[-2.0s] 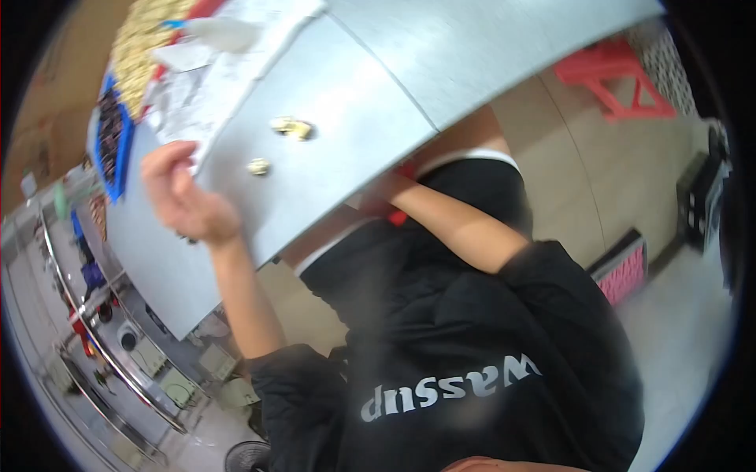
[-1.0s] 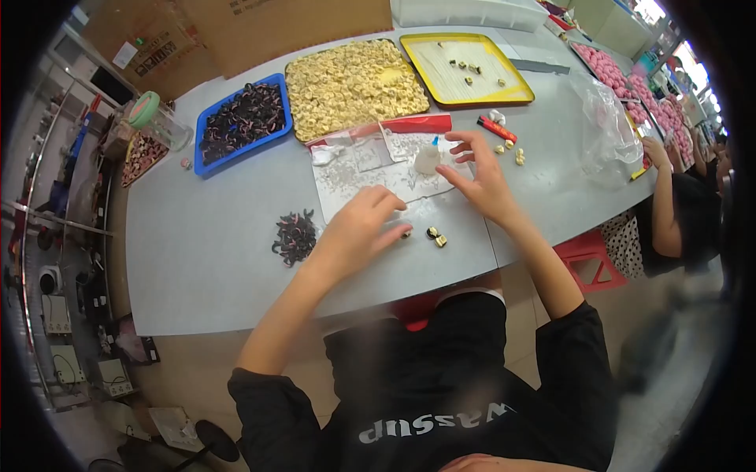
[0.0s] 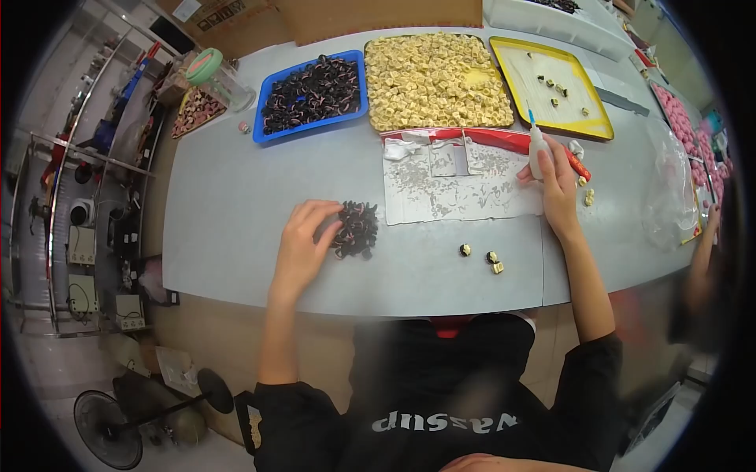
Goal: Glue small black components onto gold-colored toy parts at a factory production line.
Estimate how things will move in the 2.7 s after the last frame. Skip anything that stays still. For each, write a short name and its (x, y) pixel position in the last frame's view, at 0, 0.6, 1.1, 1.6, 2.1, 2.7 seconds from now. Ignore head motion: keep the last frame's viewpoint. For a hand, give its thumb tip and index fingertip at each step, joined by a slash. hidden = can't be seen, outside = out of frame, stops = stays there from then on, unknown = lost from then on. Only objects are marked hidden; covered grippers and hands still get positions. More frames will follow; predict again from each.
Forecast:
glue bottle with blue nozzle: (540, 151) (536, 154) (540, 150) (539, 160) (536, 164) (531, 174)
left hand: (335, 224)/(337, 210) (339, 213)/(342, 202) (348, 194)/(352, 183) (479, 220)/(484, 210) (476, 232)/(486, 225) (477, 236)/(480, 223)
right hand: (544, 151)/(535, 136) (542, 154)/(532, 141) (544, 152)/(535, 135) (550, 157)/(534, 146) (553, 162)/(533, 152) (551, 159)/(526, 156)

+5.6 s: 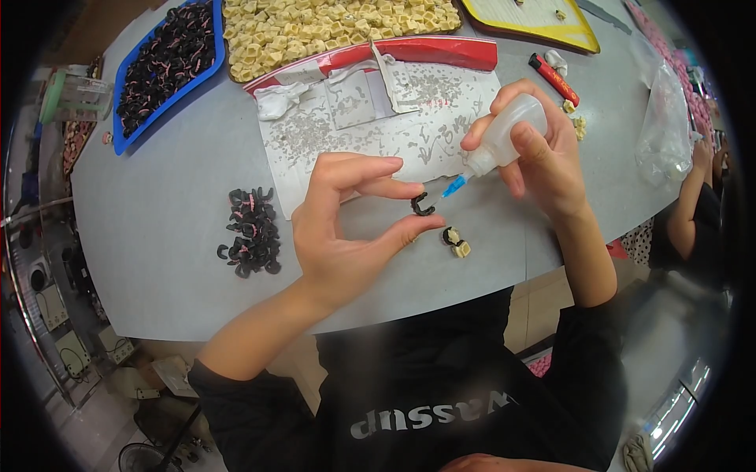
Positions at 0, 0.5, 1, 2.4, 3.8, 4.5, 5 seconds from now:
glue bottle with blue nozzle: (508, 133) hidden hidden (509, 130) (450, 170) stops
black C-shaped component: hidden hidden (420, 205) (421, 205) (336, 146) (362, 161) (385, 183)
gold-colored toy part: hidden hidden hidden hidden hidden (446, 100) (417, 164)

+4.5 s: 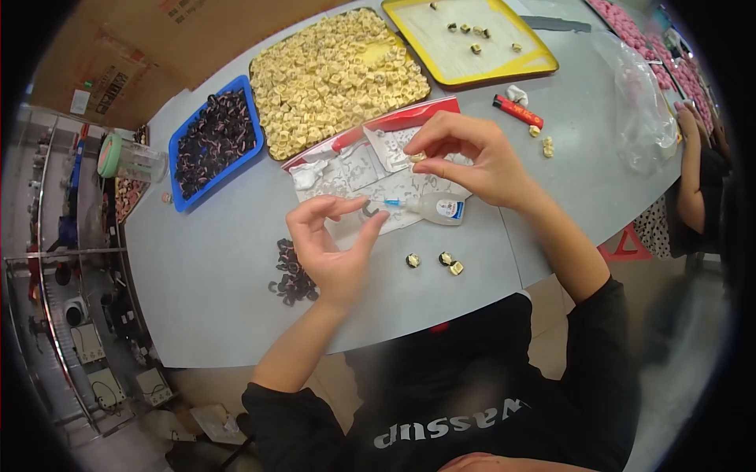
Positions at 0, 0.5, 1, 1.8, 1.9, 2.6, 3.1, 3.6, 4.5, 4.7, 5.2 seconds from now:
black C-shaped component: (367, 210) (384, 223) (383, 221) (389, 227) (389, 228) (397, 246) (400, 251) (401, 252) (398, 251) (406, 255) (411, 260)
gold-colored toy part: (417, 158) (403, 207) (403, 213) (395, 223) (395, 224) (403, 245) (405, 249) (407, 250) (403, 248) (411, 256) (416, 262)
left hand: (384, 217)/(332, 200) (402, 233)/(349, 212) (400, 232)/(349, 207) (405, 237)/(355, 215) (405, 238)/(355, 216) (408, 255)/(368, 245) (413, 255)/(377, 248) (413, 257)/(374, 246) (413, 250)/(370, 246) (417, 256)/(388, 257) (410, 262)/(408, 247)
right hand: (421, 165)/(414, 147) (410, 219)/(413, 203) (412, 220)/(414, 204) (413, 228)/(409, 215) (414, 228)/(409, 215) (411, 250)/(416, 212) (414, 257)/(428, 202) (414, 259)/(430, 202) (413, 270)/(397, 244) (421, 280)/(407, 261) (425, 289)/(413, 267)

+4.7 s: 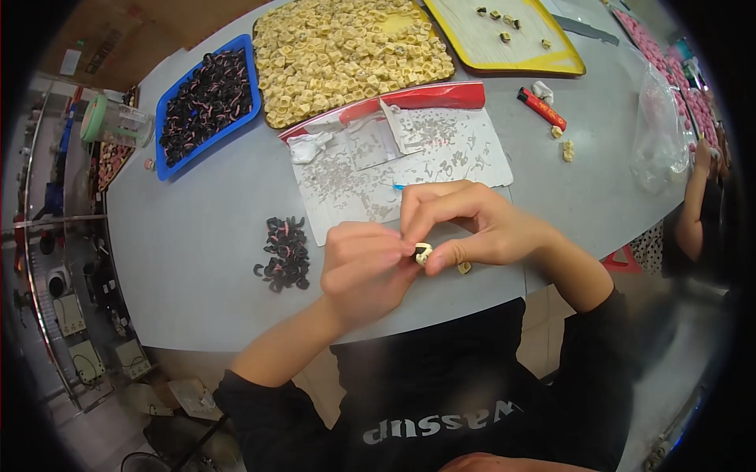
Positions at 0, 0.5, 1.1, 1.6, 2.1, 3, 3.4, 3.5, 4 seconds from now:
glue bottle with blue nozzle: hidden hidden hidden hidden hidden (454, 155) (482, 104) (484, 102) (474, 122)
black C-shaped component: (418, 251) (422, 257) hidden hidden hidden (314, 177) (332, 185) (335, 186) (342, 190)
gold-colored toy part: (423, 253) (427, 259) (427, 265) (426, 264) (419, 238) (320, 172) (338, 180) (341, 181) (347, 186)
left hand: (426, 252)/(401, 253) (417, 256)/(425, 244) (429, 260)/(429, 265) (406, 253)/(418, 245) (412, 236)/(397, 205) (339, 178)/(317, 155) (356, 187)/(334, 161) (360, 189)/(339, 161) (364, 193)/(345, 169)
right hand: (433, 281)/(418, 258) (437, 291)/(424, 265) (438, 296)/(426, 270) (430, 288)/(425, 266) (422, 234)/(418, 241) (468, 176)/(449, 148) (493, 88)/(462, 91) (497, 84)/(465, 87) (478, 95)/(461, 103)

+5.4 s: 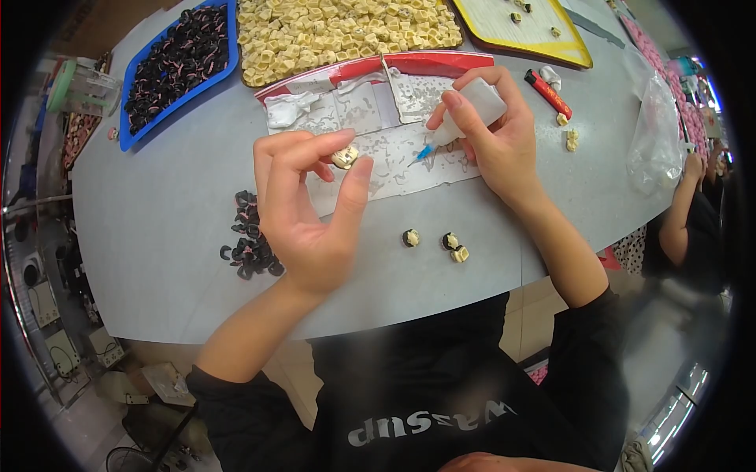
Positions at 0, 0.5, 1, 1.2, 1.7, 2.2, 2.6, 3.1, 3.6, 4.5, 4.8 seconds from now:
glue bottle with blue nozzle: (469, 112) (468, 113) (468, 111) (475, 107) (504, 78) (508, 65) (500, 68) (499, 69) (499, 67) (430, 125) (396, 160)
black C-shaped component: (338, 162) (339, 161) (339, 161) (364, 174) (416, 203) (418, 254) (418, 306) (436, 259) (437, 255) (446, 196) (446, 196)
gold-colored toy part: (345, 157) (345, 157) (345, 156) (353, 157) (425, 204) (413, 245) (432, 306) (444, 251) (447, 249) (451, 196) (451, 196)
right hand: (446, 101)/(460, 91) (446, 104)/(459, 95) (453, 96)/(460, 90) (466, 87)/(466, 86) (522, 54)/(495, 61) (531, 56)/(502, 53) (522, 56)/(491, 59) (521, 57)/(489, 59) (521, 50)/(488, 48) (436, 145)/(455, 103) (502, 120)/(507, 109)

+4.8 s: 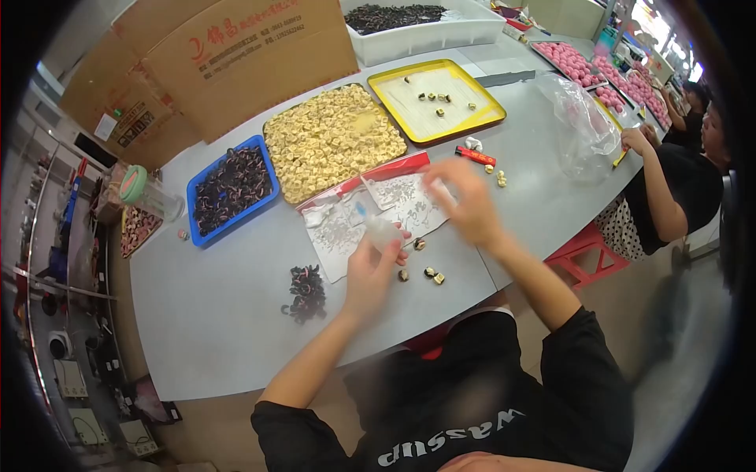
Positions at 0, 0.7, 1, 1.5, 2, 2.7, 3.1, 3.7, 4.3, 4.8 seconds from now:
glue bottle with blue nozzle: (382, 231) (383, 238) (379, 241) (382, 247) stops
red lighter: (476, 156) (425, 131) (411, 180) (408, 196) stops
left hand: (393, 242)/(396, 226) (393, 244)/(394, 241) (391, 245)/(389, 248) (394, 249)/(393, 250) unknown
right hand: (435, 188)/(437, 180) (431, 142)/(432, 149) (404, 161)/(418, 193) (404, 178)/(420, 208) stops

